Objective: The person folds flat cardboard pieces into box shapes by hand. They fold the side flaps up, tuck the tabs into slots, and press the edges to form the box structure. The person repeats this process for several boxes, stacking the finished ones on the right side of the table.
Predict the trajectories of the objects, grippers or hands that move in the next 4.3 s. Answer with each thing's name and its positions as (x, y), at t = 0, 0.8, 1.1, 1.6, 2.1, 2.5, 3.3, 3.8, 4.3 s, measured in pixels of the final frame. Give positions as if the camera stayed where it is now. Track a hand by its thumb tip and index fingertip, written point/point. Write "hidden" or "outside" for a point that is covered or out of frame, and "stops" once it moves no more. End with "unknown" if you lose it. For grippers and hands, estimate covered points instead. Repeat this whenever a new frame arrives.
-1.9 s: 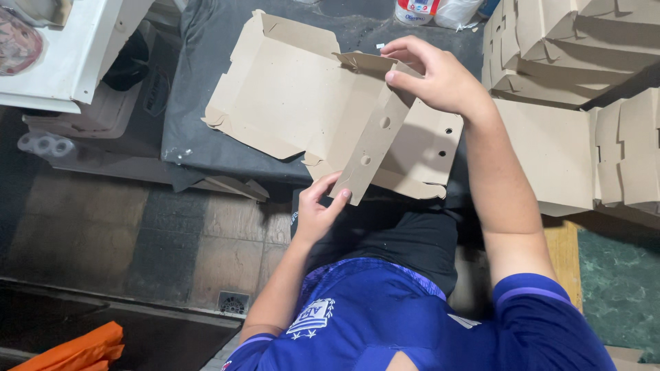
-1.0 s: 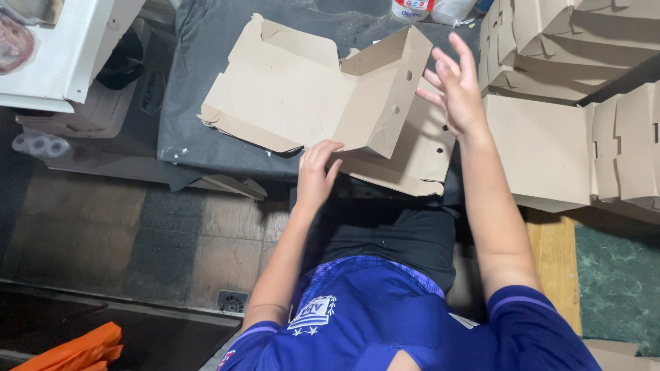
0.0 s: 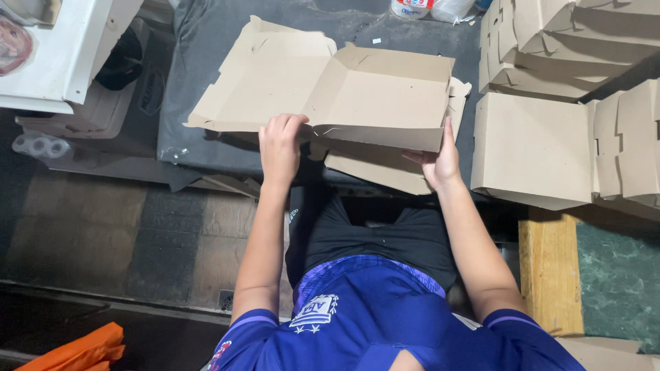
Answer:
brown cardboard pizza box: (322, 91) (334, 109) (336, 107) (329, 108) (323, 105) (320, 99) (379, 58) (369, 78) (369, 106)
left hand: (295, 128)/(306, 122) (326, 123)/(328, 105) (348, 154)/(338, 122) (339, 161)/(332, 130) (332, 152)/(325, 129) (333, 144)/(313, 109) (282, 128)/(243, 88) (316, 121)/(314, 106) (341, 171)/(340, 160)
right hand: (452, 118)/(431, 114) (471, 114)/(477, 91) (463, 114)/(471, 92) (441, 91)/(447, 67) (432, 89)/(440, 66) (432, 115)/(460, 89) (403, 149)/(415, 120) (409, 135)/(441, 101) (380, 142)/(399, 105)

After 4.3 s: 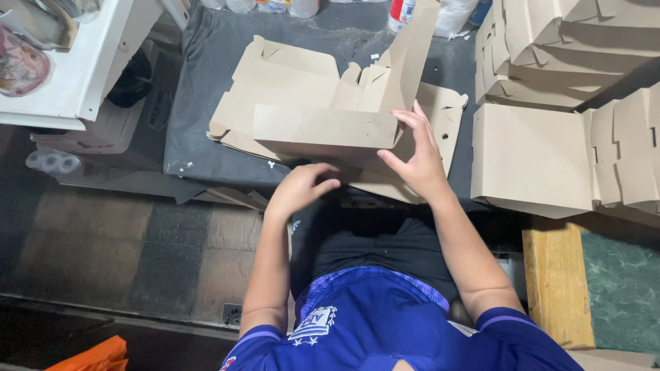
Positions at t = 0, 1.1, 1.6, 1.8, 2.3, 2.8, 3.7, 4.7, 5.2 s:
brown cardboard pizza box: (366, 118) (377, 109) (375, 112) (373, 112) (363, 108) (352, 110) (331, 125) (339, 135) (338, 136)
left hand: (341, 181)/(340, 171) (367, 153)/(366, 127) (369, 155)/(375, 116) (368, 158)/(373, 108) (372, 166)/(376, 113) (390, 157)/(376, 105) (358, 135)/(352, 86) (331, 169)/(340, 120) (328, 170)/(341, 126)
right hand: (378, 153)/(395, 117) (376, 148)/(394, 121) (379, 152)/(392, 125) (378, 154)/(387, 131) (374, 164)/(379, 141) (366, 169)/(371, 144) (340, 188)/(343, 158) (431, 170)/(454, 145) (426, 195)/(436, 164)

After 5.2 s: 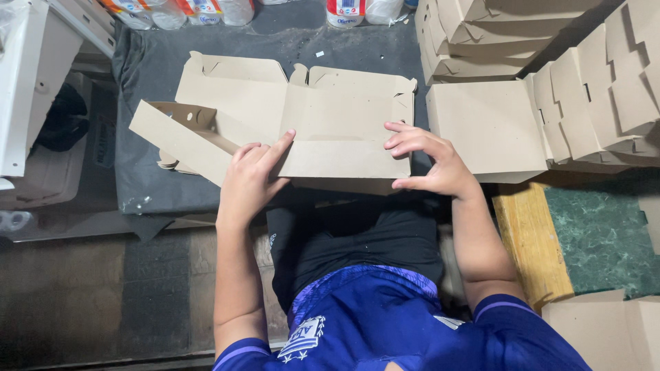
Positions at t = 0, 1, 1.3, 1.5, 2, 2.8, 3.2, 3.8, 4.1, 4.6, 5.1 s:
brown cardboard pizza box: (289, 144) (315, 137) (330, 146) (332, 142) (334, 147) (309, 127) (273, 128) (268, 145) (282, 145) (318, 159) (338, 165)
left hand: (288, 179)/(291, 133) (324, 196)/(329, 195) (331, 193)/(337, 192) (335, 189)/(341, 187) (336, 197)/(343, 186) (314, 195)/(284, 182) (286, 197)/(256, 194) (276, 200)/(248, 193) (287, 205)/(250, 185) (295, 202)/(251, 171) (306, 198)/(250, 153)
right hand: (387, 187)/(390, 155) (460, 89)/(447, 71) (452, 85)/(440, 70) (467, 78)/(449, 76) (439, 101)/(439, 105) (392, 101)/(387, 88) (332, 126)/(333, 106) (314, 131)/(318, 115) (330, 141)/(333, 114) (369, 169)/(361, 118) (388, 175)/(387, 112)

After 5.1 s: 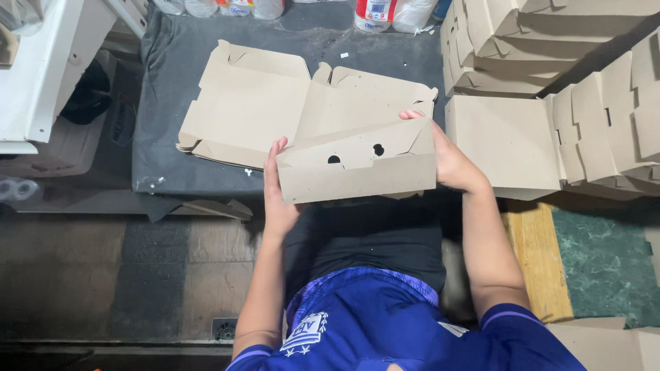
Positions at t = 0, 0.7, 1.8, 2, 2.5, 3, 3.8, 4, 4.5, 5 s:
brown cardboard pizza box: (357, 163) (361, 166) (424, 119) (472, 138) (520, 147) (532, 140) (526, 139) stops
left hand: (324, 191)/(274, 141) (327, 194)/(298, 159) (387, 173)/(361, 146) (426, 191)/(406, 158) (472, 190)/(456, 157) (480, 186)/(466, 155) (371, 196)/(381, 174) (373, 186)/(377, 175) (369, 181)/(370, 179) (367, 189)/(367, 172)
right hand: (405, 177)/(411, 115) (406, 179)/(417, 133) (479, 182)/(498, 156) (526, 190)/(540, 176) (552, 206)/(587, 187) (566, 197)/(590, 199) (430, 194)/(428, 188) (426, 189)/(428, 180) (415, 181)/(426, 169) (408, 186)/(416, 172)

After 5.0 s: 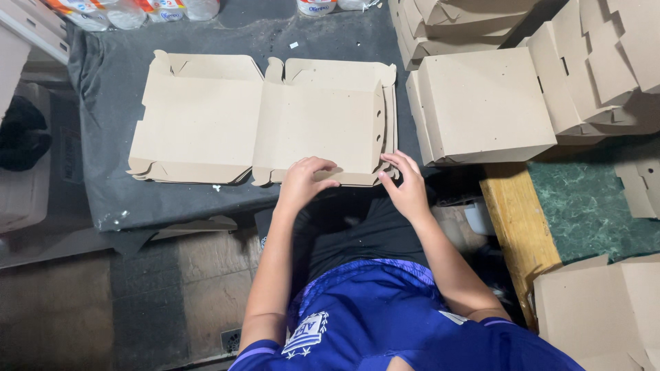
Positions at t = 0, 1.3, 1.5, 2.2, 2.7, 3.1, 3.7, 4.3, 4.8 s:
brown cardboard pizza box: (263, 121) (260, 120) (259, 121) (261, 121) (258, 125) (259, 123) (261, 116) (265, 106) (253, 97)
left hand: (339, 184)/(336, 166) (349, 171)/(350, 169) (339, 170)/(342, 167) (307, 196)/(311, 196) (301, 199)/(305, 198) (301, 194)/(305, 194) (282, 178)/(285, 171) (273, 148)/(278, 134) (261, 146)/(272, 137)
right hand: (379, 173)/(384, 158) (375, 154)/(376, 150) (385, 137)/(384, 134) (363, 21)/(340, 21) (325, 61)/(313, 50) (334, 75)/(319, 54) (372, 50)/(358, 43) (314, 159)/(321, 146) (288, 138)/(293, 146)

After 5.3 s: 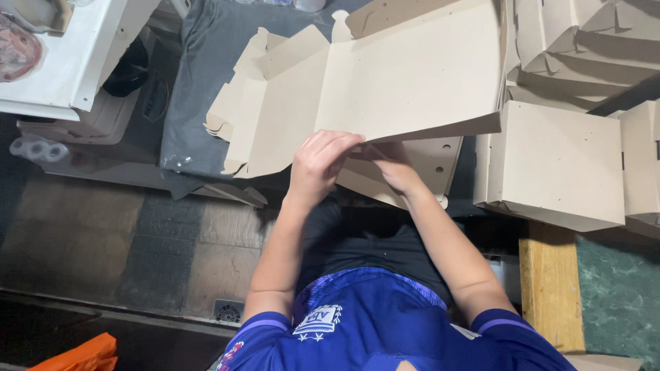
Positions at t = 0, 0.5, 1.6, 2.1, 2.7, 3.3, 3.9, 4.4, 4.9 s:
brown cardboard pizza box: (345, 93) (348, 126) (346, 138) (355, 138) (371, 126) (387, 120) (387, 121) (381, 121) (374, 121)
left hand: (353, 146)/(364, 139) (356, 171)/(357, 131) (320, 178)/(319, 172) (342, 169)/(335, 162) (388, 164)/(386, 146) (407, 179)/(405, 152) (414, 181)/(410, 156) (395, 175)/(403, 164) (400, 186)/(401, 172)
right hand: (361, 154)/(355, 146) (410, 142)/(409, 149) (379, 186)/(400, 158) (401, 175)/(445, 141) (397, 170)/(421, 135) (425, 178)/(399, 122) (455, 157)/(429, 118) (443, 144)/(411, 125) (434, 144)/(407, 133)

